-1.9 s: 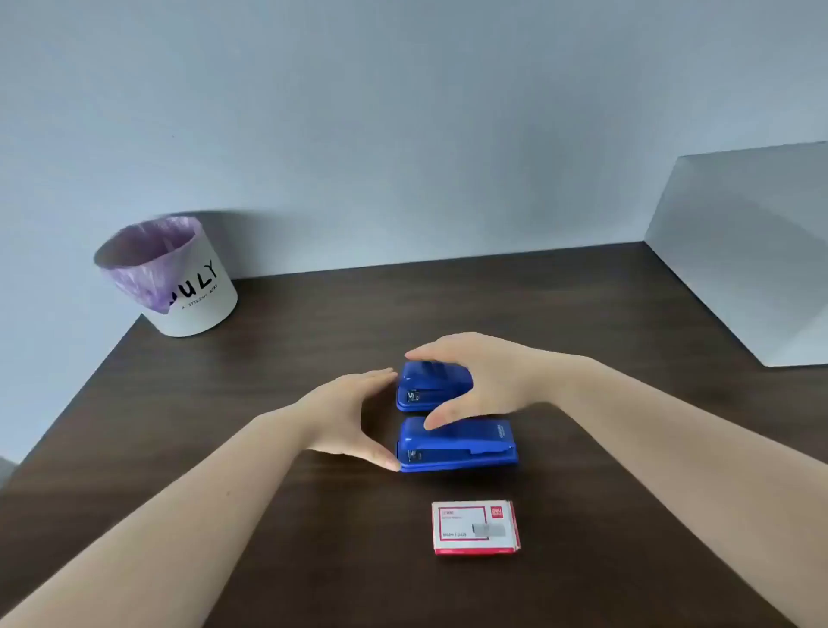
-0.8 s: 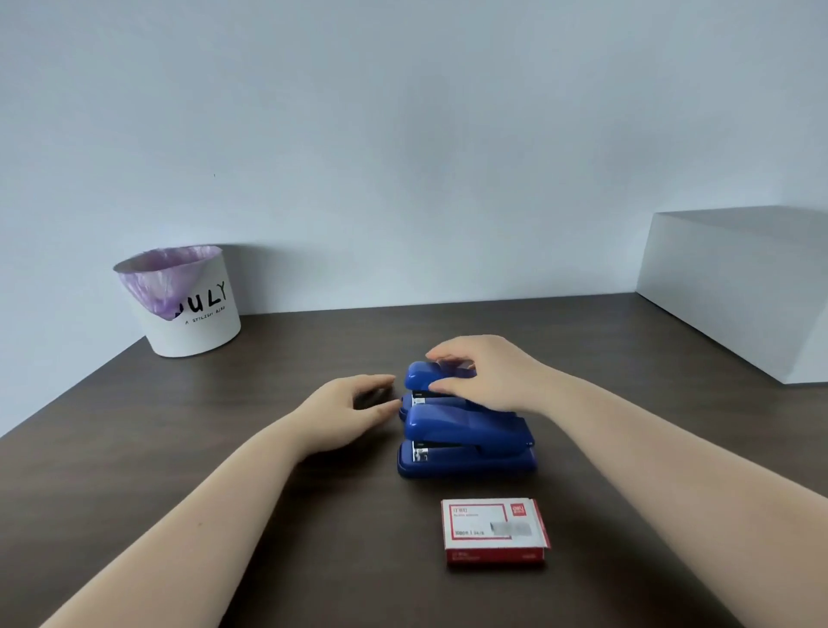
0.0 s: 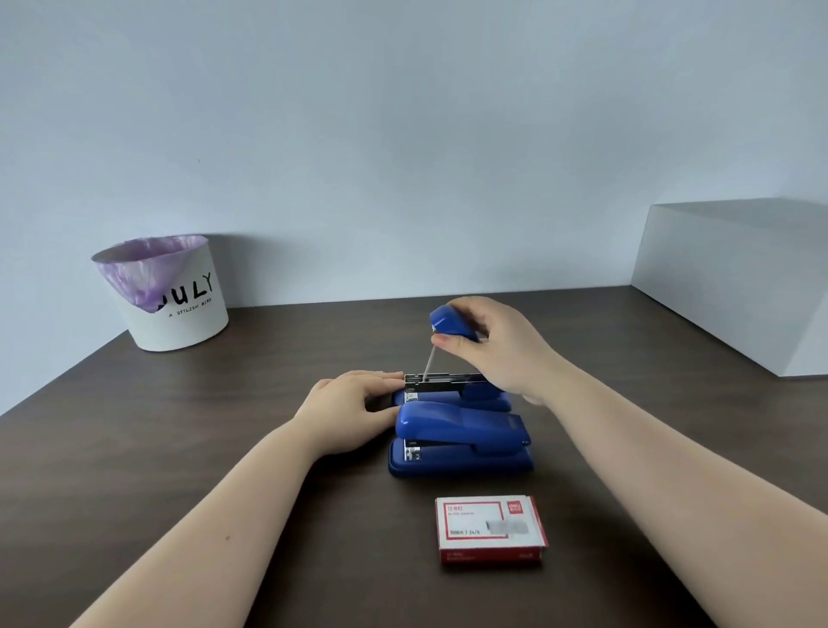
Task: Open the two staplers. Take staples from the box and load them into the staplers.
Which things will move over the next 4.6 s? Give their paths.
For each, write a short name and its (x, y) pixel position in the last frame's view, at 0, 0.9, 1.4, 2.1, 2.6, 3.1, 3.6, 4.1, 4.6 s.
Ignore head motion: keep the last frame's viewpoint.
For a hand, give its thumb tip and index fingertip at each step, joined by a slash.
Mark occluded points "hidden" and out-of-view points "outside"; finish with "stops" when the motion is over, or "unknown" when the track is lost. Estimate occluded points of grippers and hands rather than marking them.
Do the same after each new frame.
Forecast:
blue stapler: (459, 439) (459, 439) (459, 439) (445, 437) (466, 447) (462, 448) (469, 453) stops
red and white staple box: (489, 528) (489, 528) (489, 528) (489, 528) (489, 528) (489, 528) (489, 528) (488, 526) (486, 511)
left hand: (405, 405)/(413, 377) (403, 415)/(403, 382) (350, 409)/(365, 401) (429, 471)/(435, 455) (424, 470)/(406, 453) (421, 471)/(399, 451) (400, 439)/(385, 392) (512, 594)/(478, 477) (509, 570)/(471, 507)
right hand: (432, 336)/(434, 315) (549, 403)/(551, 380) (434, 424)/(428, 382) (422, 442)/(420, 405) (480, 381)/(486, 337) (576, 445)/(564, 423) (534, 413)/(525, 395) (538, 501)/(527, 469) (525, 556)/(496, 492)

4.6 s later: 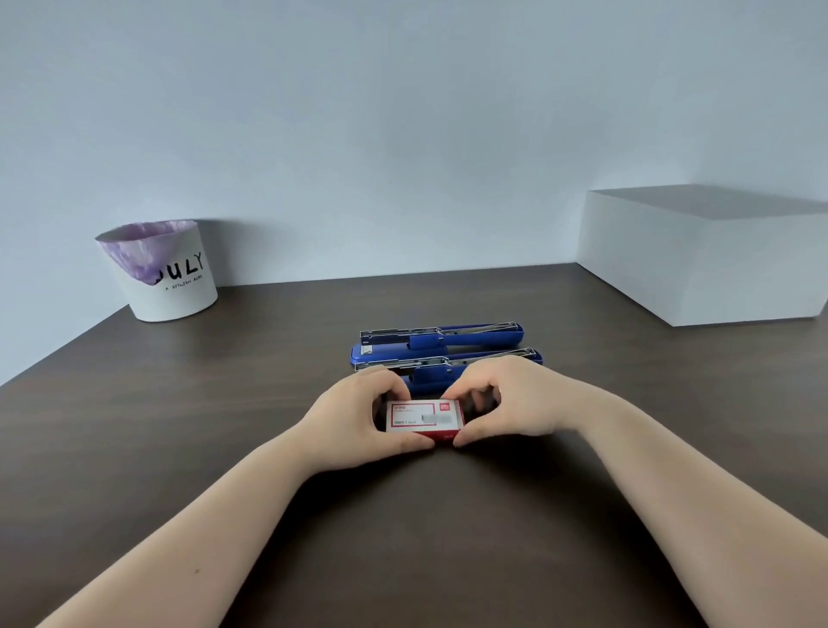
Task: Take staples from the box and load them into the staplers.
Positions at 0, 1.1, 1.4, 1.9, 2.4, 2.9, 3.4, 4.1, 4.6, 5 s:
red and white staple box: (424, 418) (412, 393) (411, 399) (414, 407) (416, 416) (417, 417) stops
silver strip of staples: hidden hidden hidden hidden (453, 385) (465, 342) (470, 324) (417, 326) (414, 305) (423, 318)
left hand: (431, 444)/(409, 409) (397, 413)/(394, 373) (400, 416)/(394, 378) (399, 427)/(397, 393) (408, 442)/(400, 405) (408, 442)/(401, 406) (408, 443)/(402, 400) (403, 442)/(402, 396) (352, 333)/(360, 333) (329, 330)/(334, 335)
right hand: (446, 438)/(431, 402) (475, 417)/(466, 391) (478, 418)/(467, 391) (466, 388)/(459, 393) (451, 375)/(455, 383) (472, 333)/(477, 340) (471, 322)/(472, 316) (417, 314)/(416, 310) (414, 293)/(418, 285) (424, 305)/(424, 302)

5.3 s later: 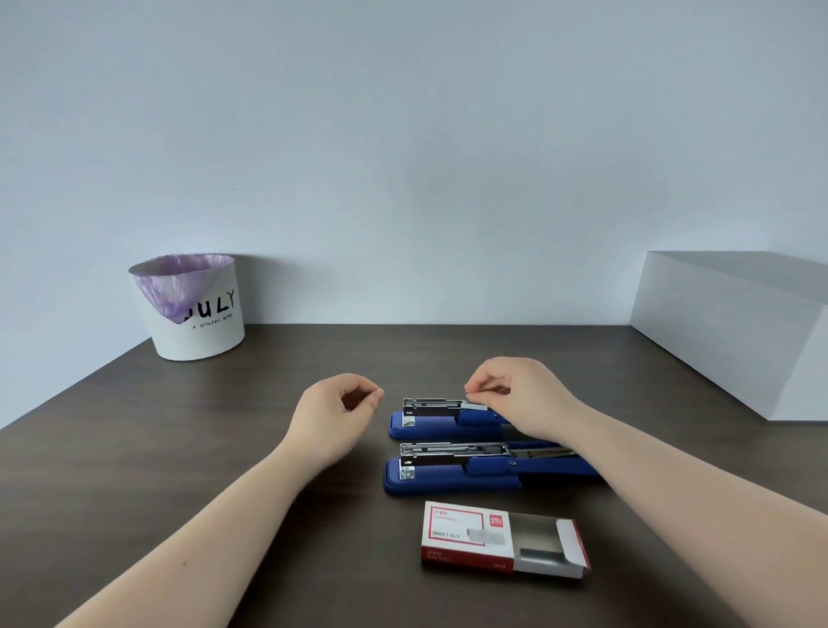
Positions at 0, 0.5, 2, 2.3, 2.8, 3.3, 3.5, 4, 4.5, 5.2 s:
silver strip of staples: (474, 404) (482, 402) (451, 392) (445, 402) (432, 402) (436, 403) (424, 402) hidden hidden hidden
silver strip of staples: (541, 554) (541, 554) (541, 554) (541, 554) (541, 554) (541, 554) (541, 554) (541, 554) (548, 556) (524, 461)
left hand: (377, 394)/(382, 400) (379, 410)/(384, 415) (402, 423)/(400, 408) (408, 431)/(405, 409) (407, 434)/(404, 408) (406, 435)/(405, 409) (405, 434)/(405, 410) (376, 423)/(375, 423) (480, 576)/(461, 505) (468, 563)/(457, 509)
right hand: (473, 393)/(467, 391) (494, 396)/(463, 392) (450, 391)/(445, 392) (446, 398)/(449, 408) (433, 397)/(430, 397) (446, 395)/(469, 416) (447, 396)/(460, 416) (463, 413)/(466, 426) (536, 538)/(538, 550) (548, 446)/(547, 465)

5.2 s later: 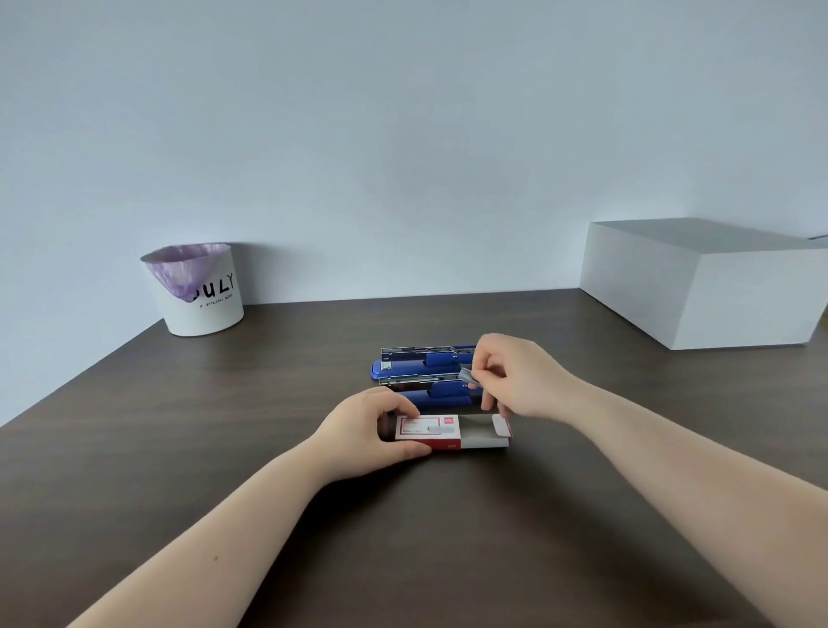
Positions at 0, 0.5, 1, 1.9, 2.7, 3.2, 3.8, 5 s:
silver strip of staples: (467, 377) (475, 365) (456, 347) (430, 361) (428, 378) (427, 379) (416, 381) hidden
left hand: (428, 448)/(422, 417) (430, 447)/(424, 411) (406, 425)/(399, 388) (372, 386)/(370, 379) (379, 396)/(378, 387) (379, 396)/(379, 386) (379, 397)/(380, 391) (379, 390)/(371, 389)
right hand: (486, 366)/(483, 378) (485, 362)/(484, 363) (459, 348)/(453, 338) (432, 362)/(429, 356) (431, 374)/(420, 371) (420, 379)/(410, 369) (429, 370)/(436, 392) (445, 404)/(456, 402)

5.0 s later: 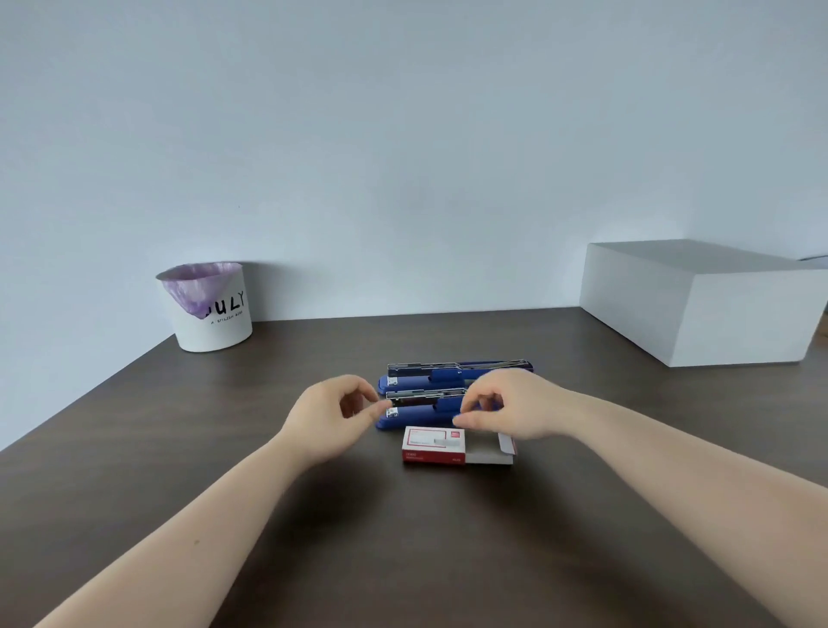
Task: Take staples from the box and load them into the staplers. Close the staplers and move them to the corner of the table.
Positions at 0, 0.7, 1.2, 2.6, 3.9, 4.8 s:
blue stapler: (433, 375) (433, 375) (433, 375) (431, 377) (418, 368) (418, 368)
left hand: (387, 404)/(378, 403) (430, 468)/(419, 436) (431, 468)/(421, 434) (395, 384)/(388, 373) (384, 437)/(393, 404) (392, 425)/(386, 404)
right hand: (450, 417)/(460, 416) (471, 462)/(459, 413) (478, 447)/(455, 411) (488, 367)/(493, 354) (499, 416)/(491, 397) (431, 369)/(428, 337)

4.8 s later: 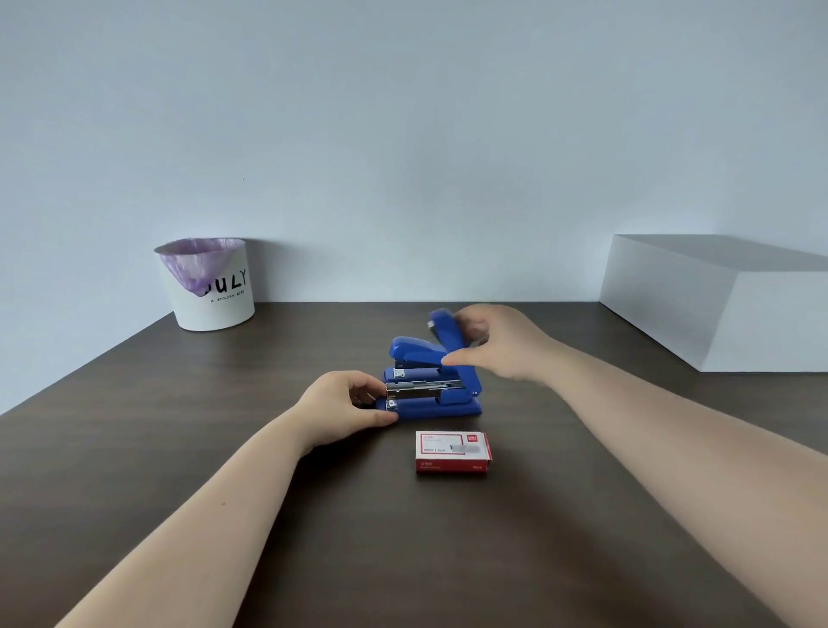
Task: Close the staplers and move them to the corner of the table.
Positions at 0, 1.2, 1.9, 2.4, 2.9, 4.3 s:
blue stapler: (424, 360) (446, 356) (540, 348) (542, 349) (584, 341) (609, 305)
blue stapler: (433, 395) (433, 389) (434, 390) (460, 375) (505, 347) (551, 313)
left hand: (398, 420)/(392, 397) (396, 375)/(383, 370) (399, 348)/(391, 370) (464, 341)/(436, 368) (506, 343)/(496, 346) (561, 299)/(542, 311)
right hand: (444, 362)/(441, 326) (467, 365)/(468, 352) (559, 357)/(573, 358) (554, 358)/(570, 356) (599, 350)/(613, 349) (615, 309)/(626, 307)

